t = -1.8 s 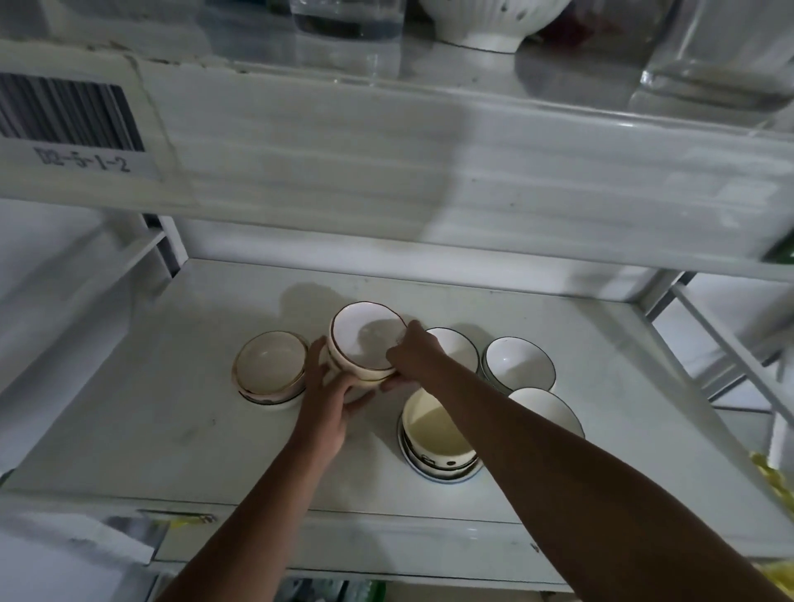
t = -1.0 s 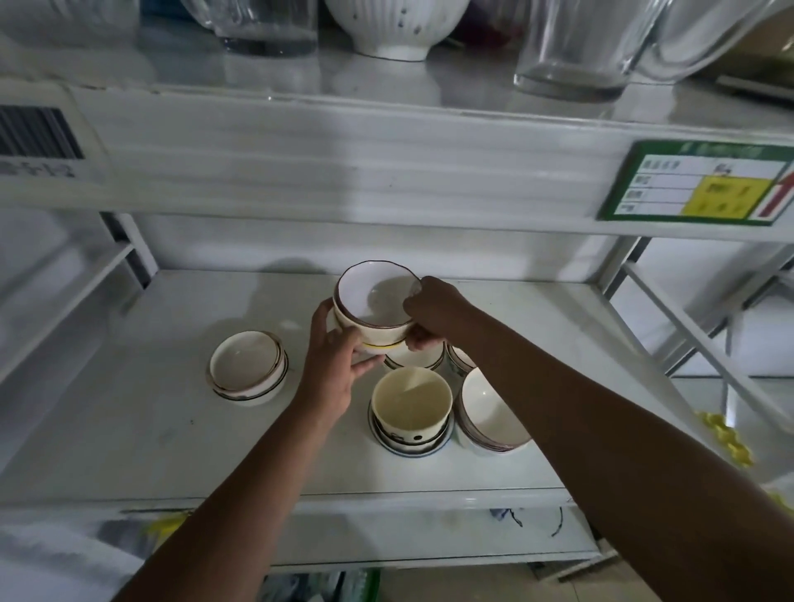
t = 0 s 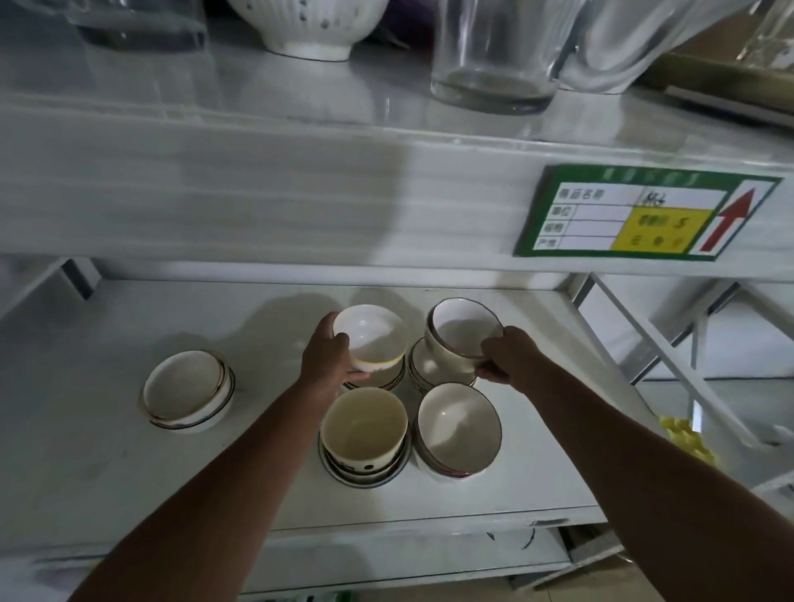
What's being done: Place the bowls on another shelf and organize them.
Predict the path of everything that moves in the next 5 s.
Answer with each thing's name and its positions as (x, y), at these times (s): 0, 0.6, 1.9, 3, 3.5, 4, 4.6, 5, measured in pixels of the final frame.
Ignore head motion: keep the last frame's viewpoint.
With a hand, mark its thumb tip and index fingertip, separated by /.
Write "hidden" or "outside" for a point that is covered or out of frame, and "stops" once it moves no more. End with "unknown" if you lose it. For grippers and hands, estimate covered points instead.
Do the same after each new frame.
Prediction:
cream bowl with brown rim: (463, 333) (448, 349) (451, 357) stops
white bowl with yellow rim: (370, 338) (371, 351) stops
bowl stack with pale yellow bowl: (363, 434) (363, 434) (363, 434) (361, 434) (326, 431) (281, 391) (288, 369) (288, 368)
left hand: (342, 341)/(341, 313) (333, 352)/(340, 328) (343, 391)/(331, 395) (328, 443)/(337, 419) (291, 440)/(298, 418) (257, 409)/(252, 385) (272, 389)/(268, 383) (279, 372)/(273, 381)
right hand: (485, 353)/(480, 343) (481, 363)/(475, 360) (465, 409)/(471, 418) (471, 457)/(462, 442) (462, 462)/(452, 445) (464, 463)/(453, 448) (463, 464)/(452, 446) (460, 455)/(453, 443)

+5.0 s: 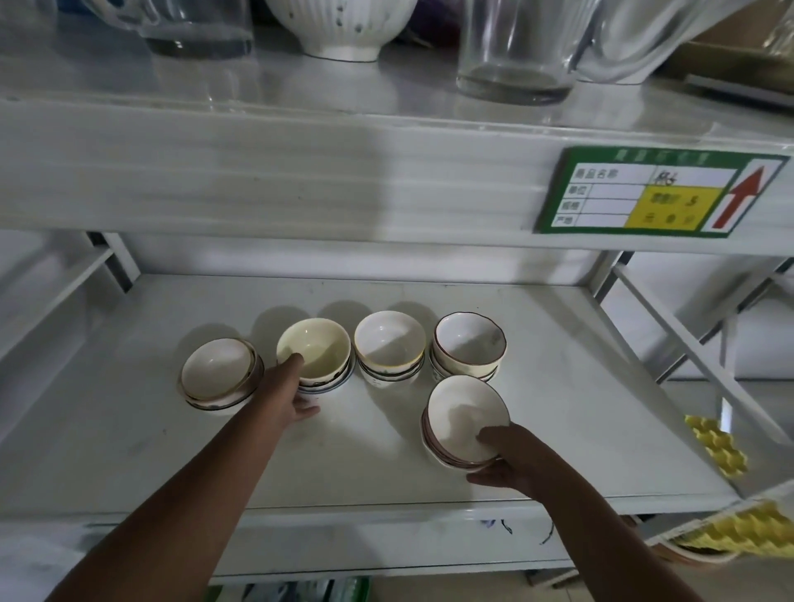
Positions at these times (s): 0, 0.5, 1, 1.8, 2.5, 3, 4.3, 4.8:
greyish bowl with thin brown rim: (466, 418) (464, 415) (464, 418) (542, 404) (521, 333) (477, 326) stops
white bowl with scalloped brown rim: hidden hidden hidden (460, 427) (431, 352) (390, 330) (394, 337) (396, 337)
left hand: (306, 359)/(300, 368) (406, 395)/(407, 408) (421, 399)/(429, 399) (420, 419)/(416, 420) (397, 353)/(407, 350) (359, 343)/(364, 336) (358, 346)/(363, 345) (365, 333)/(371, 336)
right hand: (480, 442)/(473, 431) (489, 431)/(489, 422) (503, 419)/(486, 414) (566, 422)/(561, 424) (547, 357)/(538, 356) (510, 338)/(497, 336) (505, 348)/(500, 343) (501, 351)/(504, 345)

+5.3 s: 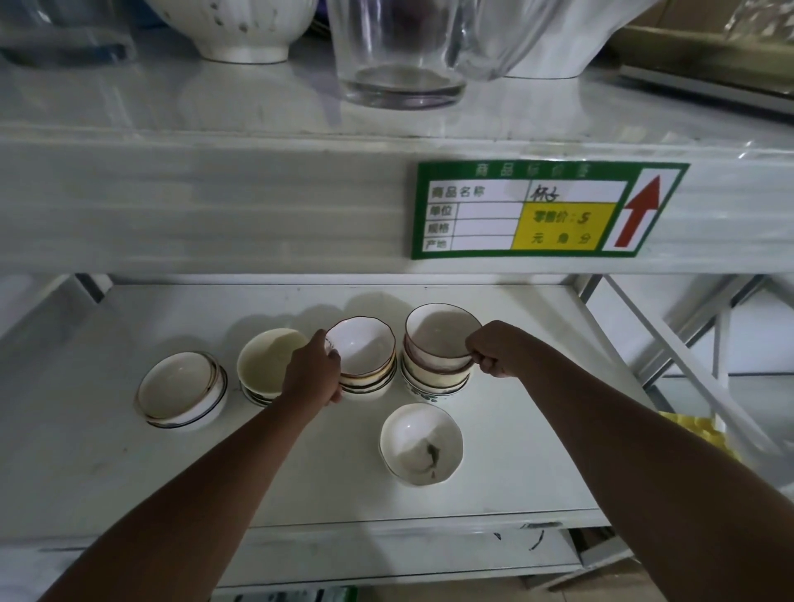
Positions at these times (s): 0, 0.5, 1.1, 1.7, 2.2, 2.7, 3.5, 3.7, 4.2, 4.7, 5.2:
white bowl with scalloped brown rim: (360, 348) (352, 371) stops
white bowl with fish motif: (421, 443) (421, 443) (385, 444) (345, 331) (357, 338) stops
small beige bowl: (175, 385) (175, 385) (175, 385) (175, 385) (175, 385) (175, 385) (185, 413) (182, 416) (207, 386) (269, 350) (274, 361)
pale pink bowl: (184, 418) (184, 418) (184, 418) (184, 418) (184, 418) (184, 418) (192, 451) (197, 451) (200, 435) (206, 417) (207, 416)
white bowl with black rim: (190, 427) (190, 427) (190, 427) (190, 427) (190, 427) (190, 427) (201, 460) (206, 460) (214, 457) stops
left hand: (330, 350)/(332, 333) (346, 387)/(341, 397) (347, 432)/(357, 436) (311, 325)/(316, 330) (258, 344)/(267, 330) (164, 400)/(163, 420) (158, 413)/(170, 437) (137, 409)/(170, 447) (162, 411)/(179, 427) (157, 425)/(173, 416) (159, 420)/(176, 414)
right hand: (478, 351)/(476, 351) (491, 378)/(486, 401) (418, 440)/(410, 446) (385, 332)/(376, 345) (393, 343)/(386, 334) (378, 328)/(388, 335) (199, 417)/(225, 395) (213, 410)/(221, 402) (235, 377)/(242, 378) (283, 368)/(292, 358) (291, 362)/(293, 362)

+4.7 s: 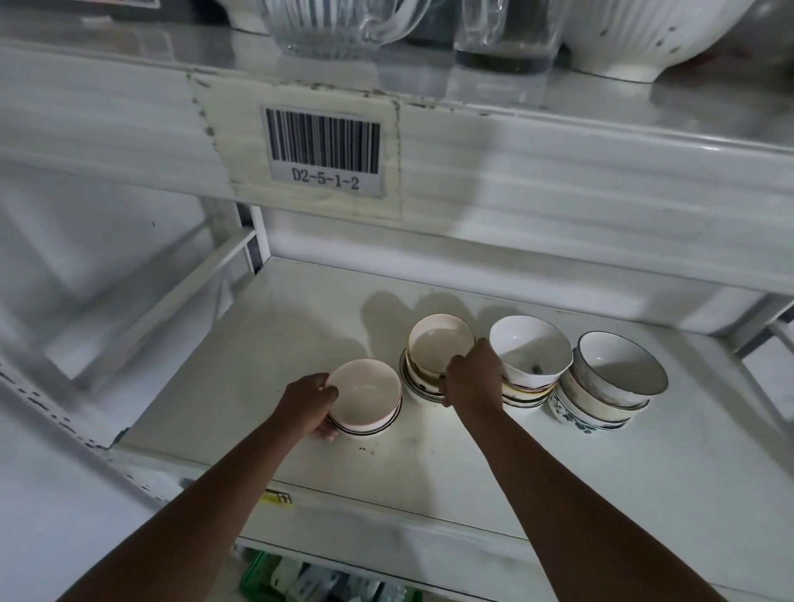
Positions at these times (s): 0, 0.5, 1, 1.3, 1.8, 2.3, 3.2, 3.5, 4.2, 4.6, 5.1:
small beige bowl: (440, 345) (441, 356) (445, 353) (445, 355) (462, 353) stops
pale pink bowl: (363, 393) (366, 393) (365, 393) (366, 393) (361, 393) (390, 375) (559, 310) (540, 325) (535, 340) stops
white bowl with black rim: (368, 433) (369, 434) (368, 434) (369, 434) (367, 433) (400, 419) (674, 329) (672, 343) (632, 362) (631, 364) (650, 362)
left hand: (329, 392)/(340, 387) (333, 387)/(342, 385) (333, 387)/(338, 382) (334, 386)/(341, 380) (330, 388)/(337, 386) (361, 368)/(370, 365) (500, 301)/(503, 311) (490, 323)/(483, 336) (487, 336)/(475, 330) (483, 327)/(474, 323) (467, 380)/(425, 324)
right hand: (457, 365)/(461, 357) (459, 361)/(460, 361) (475, 378)/(468, 349) (464, 362)/(475, 337) (440, 389)/(432, 398) (422, 395)/(402, 390) (698, 317)/(673, 322) (696, 360)/(679, 363) (651, 380)/(648, 366) (657, 363)/(653, 358) (549, 354)/(550, 323)

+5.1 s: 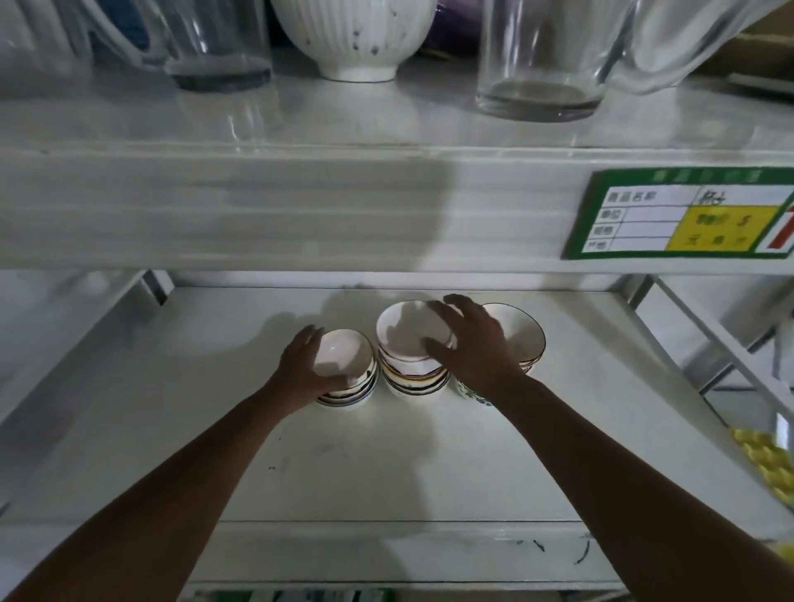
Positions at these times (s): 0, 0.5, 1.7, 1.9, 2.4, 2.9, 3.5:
left hand: (357, 380)/(322, 331) (362, 387)/(360, 334) (339, 389)/(344, 386) (344, 391)/(346, 390) (350, 396)/(351, 389) (344, 390)/(351, 381) (352, 388)/(354, 375)
right hand: (425, 341)/(432, 310) (410, 367)/(414, 349) (411, 370)/(414, 358) (413, 369)/(414, 360) (419, 367)/(415, 360) (418, 369)/(415, 362) (471, 345)/(478, 333)

